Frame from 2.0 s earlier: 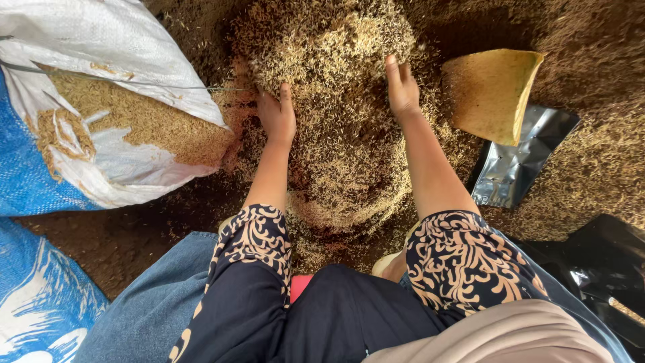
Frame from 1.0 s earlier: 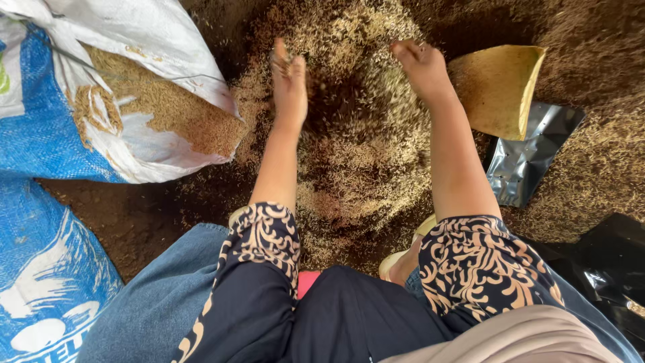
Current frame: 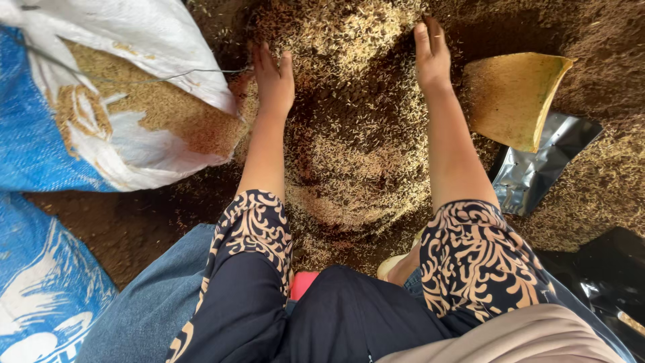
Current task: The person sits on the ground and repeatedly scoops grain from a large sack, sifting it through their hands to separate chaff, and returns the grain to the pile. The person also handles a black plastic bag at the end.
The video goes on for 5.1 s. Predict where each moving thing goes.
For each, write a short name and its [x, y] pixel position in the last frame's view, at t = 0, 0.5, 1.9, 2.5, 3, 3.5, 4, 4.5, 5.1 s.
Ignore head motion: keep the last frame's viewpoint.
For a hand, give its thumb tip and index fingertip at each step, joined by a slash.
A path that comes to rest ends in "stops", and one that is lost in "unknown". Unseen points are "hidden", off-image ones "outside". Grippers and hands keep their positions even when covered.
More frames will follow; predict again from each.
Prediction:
pile of soil and rice husk mix: [353, 81] [358, 67] [358, 86] [361, 111] [345, 120] stops
left hand: [286, 51]/[264, 41] [324, 51]/[321, 56] [349, 65]/[342, 62] [341, 115]/[334, 94] [299, 123]/[288, 119] [229, 138]/[216, 134] [267, 112]/[257, 105] [243, 108]/[203, 95] [281, 116]/[264, 108]
right hand: [419, 27]/[430, 19] [399, 29]/[401, 39] [363, 74]/[403, 47] [375, 114]/[375, 92] [269, 135]/[258, 119] [222, 133]/[192, 119] [274, 125]/[281, 120] [346, 115]/[345, 93] [332, 116]/[328, 102]

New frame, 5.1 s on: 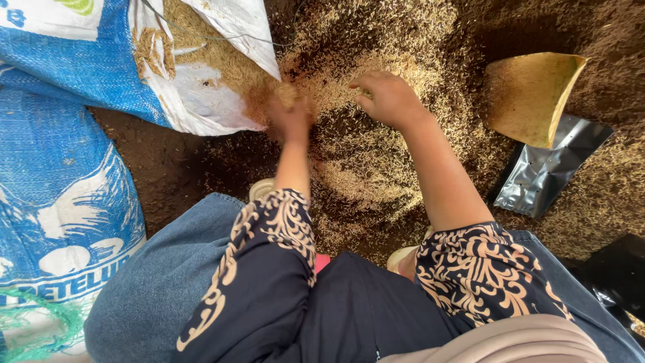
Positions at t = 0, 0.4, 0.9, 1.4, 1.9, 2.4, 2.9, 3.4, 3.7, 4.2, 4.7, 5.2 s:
white and blue sack of rice husks: [176, 55] [176, 55] [161, 63] [167, 70] [161, 63] stops
pile of soil and rice husk mix: [368, 96] [368, 96] [368, 96] [380, 104] [372, 99] [371, 96] [370, 85] [376, 92] [373, 93] [373, 78] [381, 100] [374, 77]
left hand: [302, 97]/[286, 89] [337, 98]/[326, 96] [237, 95]/[244, 95] [226, 84]/[239, 86] [310, 102]/[285, 107] [311, 83]/[287, 78] [326, 57]/[319, 65] [332, 43]/[315, 44] [319, 62]/[283, 49] [340, 57]/[327, 65] [333, 29]/[321, 32] [342, 22]/[317, 29]
right hand: [354, 96]/[351, 84] [384, 73]/[380, 63] [279, 159]/[268, 138] [293, 117]/[288, 91] [362, 84]/[353, 64] [436, 61]/[440, 64] [418, 40]/[414, 45] [437, 38]/[431, 37] [426, 46]/[449, 38] [404, 40]/[406, 46] [450, 14]/[444, 19] [406, 7]/[416, 11]

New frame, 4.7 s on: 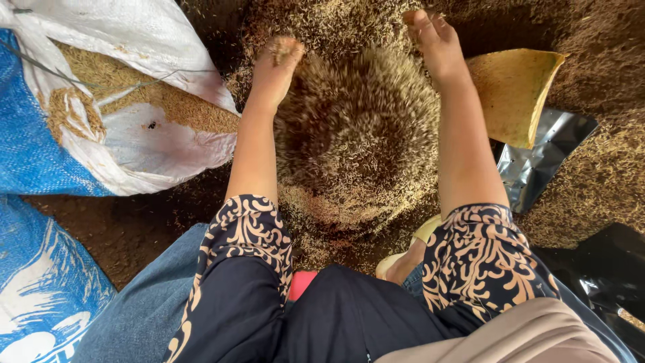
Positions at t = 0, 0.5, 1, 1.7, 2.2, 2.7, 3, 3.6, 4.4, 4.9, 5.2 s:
pile of soil and rice husk mix: [358, 111] [348, 87] [355, 106] [351, 93] [360, 98] [356, 138] [355, 159] [369, 141] [355, 95] [358, 107] [360, 127]
left hand: [298, 42]/[289, 43] [308, 33]/[286, 38] [296, 47]/[310, 49] [317, 55]/[299, 60] [338, 63]/[329, 46] [292, 155]/[268, 158] [312, 181]/[296, 194] [286, 121]/[284, 113] [293, 122]/[284, 122] [320, 87]/[316, 81] [317, 86]/[313, 77]
right hand: [419, 17]/[416, 17] [371, 13]/[386, 10] [407, 33]/[395, 34] [371, 39]/[391, 37] [376, 49]/[404, 30] [431, 128]/[440, 120] [406, 177]/[414, 182] [449, 112]/[458, 108] [430, 98]/[427, 106] [420, 59]/[417, 56] [427, 58]/[398, 62]

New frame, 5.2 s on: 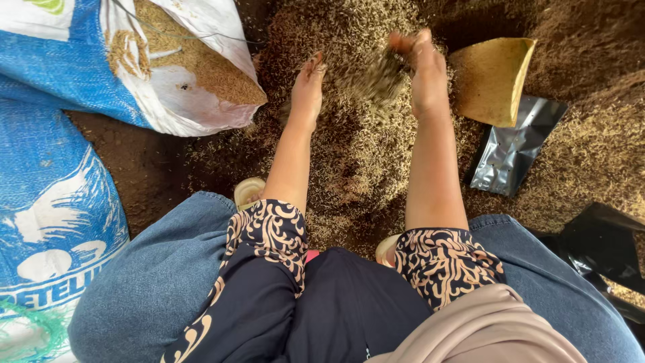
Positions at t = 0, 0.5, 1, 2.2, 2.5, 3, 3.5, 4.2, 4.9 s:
pile of soil and rice husk mix: [361, 86] [335, 79] [335, 79] [335, 79] [335, 79] [335, 79] [335, 79] [340, 88] [355, 84]
left hand: [321, 67]/[318, 62] [226, 69]/[194, 43] [273, 96]/[252, 77] [310, 140]/[295, 122] [273, 105]/[247, 92] [308, 123]/[290, 103] [310, 135]/[292, 116] [282, 105]/[256, 102] [309, 67]/[302, 73]
right hand: [420, 34]/[395, 42] [354, 63]/[351, 57] [274, 85]/[261, 79] [307, 109]/[300, 96] [341, 103]/[335, 80] [238, 107]/[213, 85] [248, 102]/[239, 92] [410, 53]/[421, 54] [419, 62]/[417, 70]

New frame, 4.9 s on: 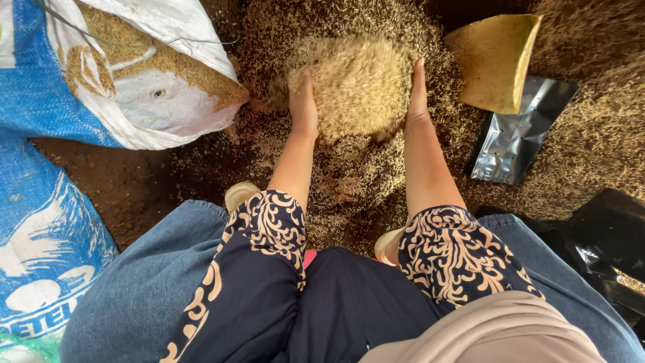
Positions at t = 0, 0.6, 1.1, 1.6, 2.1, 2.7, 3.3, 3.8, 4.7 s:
pile of soil and rice husk mix: [353, 91] [351, 103] [345, 79] [345, 81] [349, 84] [348, 81] [349, 72] [355, 73] [348, 72]
left hand: [306, 71]/[299, 75] [295, 76]/[284, 75] [296, 94]/[272, 95] [298, 89]/[300, 96] [326, 70]/[306, 62] [280, 54]/[252, 51] [297, 61]/[295, 67] [293, 32]/[312, 31] [303, 39]/[300, 44]
right hand: [420, 59]/[419, 65] [414, 49]/[412, 51] [400, 69]/[408, 82] [388, 69]/[383, 65] [378, 69]/[407, 44] [419, 36]/[438, 31] [406, 43]/[405, 55] [420, 19]/[423, 13] [394, 25]/[392, 33]

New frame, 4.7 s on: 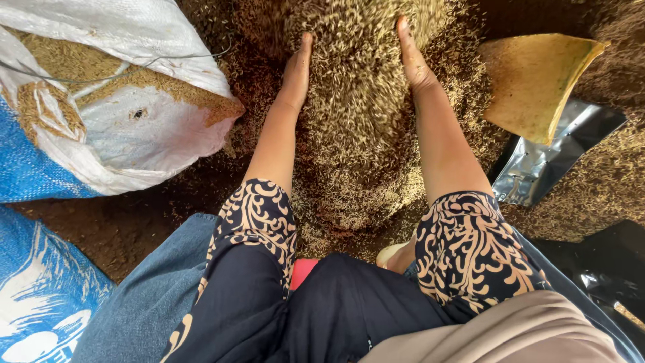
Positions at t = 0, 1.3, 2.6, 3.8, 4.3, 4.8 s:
pile of soil and rice husk mix: [355, 83] [347, 109] [353, 125] [362, 120] [363, 128] [362, 126]
left hand: [305, 40]/[302, 41] [284, 140]/[256, 135] [351, 105]/[337, 88] [385, 106]/[377, 111] [373, 96]/[365, 107] [364, 95]/[365, 78]
right hand: [406, 26]/[402, 30] [426, 127]/[441, 122] [375, 113]/[405, 83] [398, 105]/[392, 100] [400, 109]/[400, 99] [397, 98]/[399, 86]

